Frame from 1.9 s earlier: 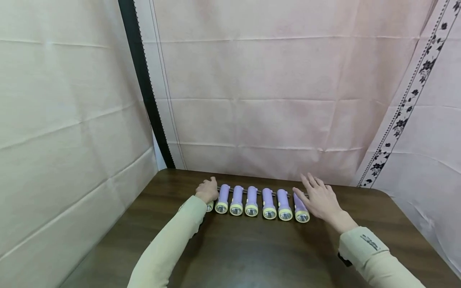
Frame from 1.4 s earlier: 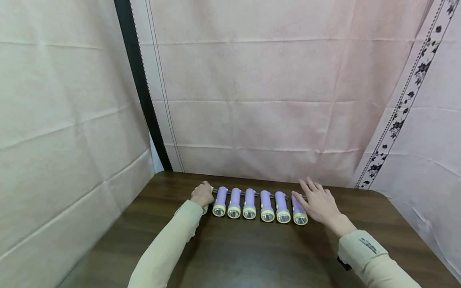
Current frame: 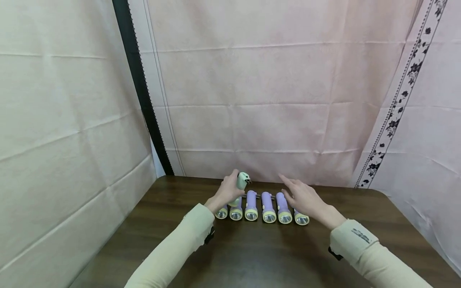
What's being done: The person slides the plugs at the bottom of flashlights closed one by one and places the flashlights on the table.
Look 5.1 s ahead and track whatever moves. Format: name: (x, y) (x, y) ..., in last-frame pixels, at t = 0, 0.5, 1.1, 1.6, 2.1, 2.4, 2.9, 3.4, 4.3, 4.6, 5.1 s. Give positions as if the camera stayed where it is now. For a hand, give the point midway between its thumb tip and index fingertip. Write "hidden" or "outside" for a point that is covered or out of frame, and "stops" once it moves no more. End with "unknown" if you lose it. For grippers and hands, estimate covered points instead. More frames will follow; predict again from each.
mint green flashlight: (240, 187) (247, 189) (251, 188) (252, 188) (253, 189) (254, 190) (255, 191) (254, 194) (215, 190) (211, 197) (210, 197)
left hand: (241, 185) (249, 187) (253, 188) (254, 188) (256, 189) (258, 189) (260, 191) (259, 190) (217, 183) (212, 189) (212, 192)
right hand: (279, 183) (269, 187) (264, 188) (264, 189) (265, 189) (265, 188) (266, 188) (267, 187) (274, 188) (277, 190) (279, 190)

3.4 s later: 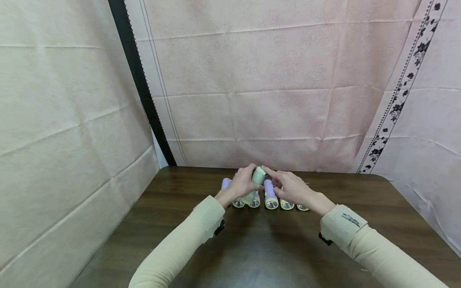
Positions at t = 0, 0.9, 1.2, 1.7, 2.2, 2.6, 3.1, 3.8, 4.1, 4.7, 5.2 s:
mint green flashlight: (254, 183) (216, 180) (213, 187) stops
purple flashlight with yellow rim: (225, 191) (225, 191) (225, 191) (225, 191) (225, 191) (225, 191) (225, 191) (227, 189) (231, 180) (242, 170) (248, 172)
left hand: (260, 179) (219, 173) (214, 179) (214, 182) (213, 182) (213, 177) (226, 181) (226, 180) (231, 174) (242, 166) (249, 168)
right hand: (267, 176) (274, 177) (278, 179) (280, 179) (281, 178) (281, 177) (278, 177) (282, 178) (284, 171) (284, 166) (281, 170)

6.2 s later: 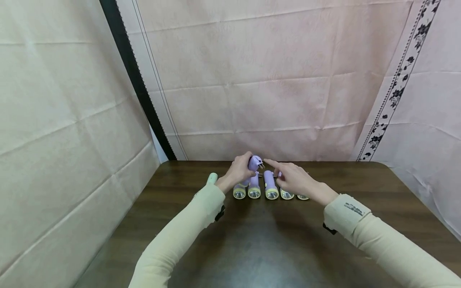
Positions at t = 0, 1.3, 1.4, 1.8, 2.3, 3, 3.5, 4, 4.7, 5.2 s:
purple flashlight with yellow rim: (251, 168) (255, 167) (255, 168) (257, 169) (258, 171) (249, 169) (229, 176) (224, 182) (223, 186) (222, 186)
left hand: (253, 167) (260, 166) (260, 166) (261, 168) (263, 170) (252, 164) (234, 165) (229, 173) (228, 179) (228, 178)

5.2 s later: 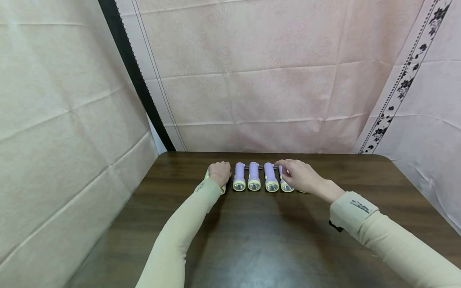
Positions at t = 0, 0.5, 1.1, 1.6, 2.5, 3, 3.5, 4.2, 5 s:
purple flashlight with yellow rim: (239, 177) (239, 177) (240, 178) (242, 169) (244, 167) (246, 166) (248, 166) (248, 169) (246, 170)
left hand: (227, 171) (237, 164) (241, 167) (242, 161) (246, 160) (249, 161) (250, 162) (253, 164) (252, 165)
right hand: (277, 169) (279, 170) (282, 173) (282, 169) (268, 163) (261, 164) stops

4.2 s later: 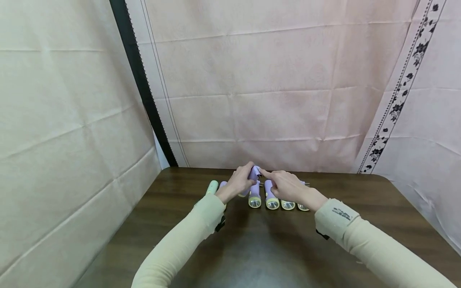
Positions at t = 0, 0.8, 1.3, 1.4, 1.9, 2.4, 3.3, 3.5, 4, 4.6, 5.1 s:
purple flashlight with yellow rim: (250, 179) (248, 180) (239, 183) (238, 185) (235, 192) stops
purple flashlight with yellow rim: (254, 194) (254, 194) (254, 194) (254, 194) (254, 194) (254, 194) (254, 194) (254, 194) (254, 194) (256, 190) (260, 179)
left hand: (254, 176) (254, 177) (244, 173) (243, 174) (241, 180) (240, 183) (241, 184) (243, 179) (256, 179) (256, 182) (259, 175)
right hand: (264, 177) (264, 176) (269, 177) (270, 178) (272, 182) (273, 183) (278, 183) (281, 182) (287, 181) (290, 183) (289, 175)

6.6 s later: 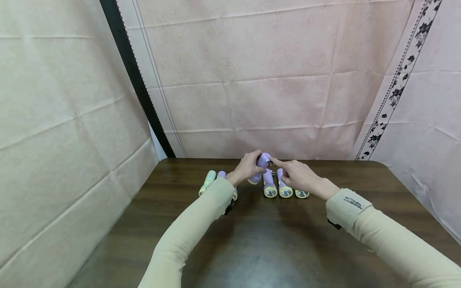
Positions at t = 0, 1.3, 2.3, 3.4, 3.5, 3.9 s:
purple flashlight with yellow rim: (260, 168) (246, 178) (245, 186) (244, 181) stops
left hand: (264, 164) (253, 166) (249, 176) (263, 168) (266, 168) (269, 172)
right hand: (275, 167) (275, 166) (277, 168) (289, 167) stops

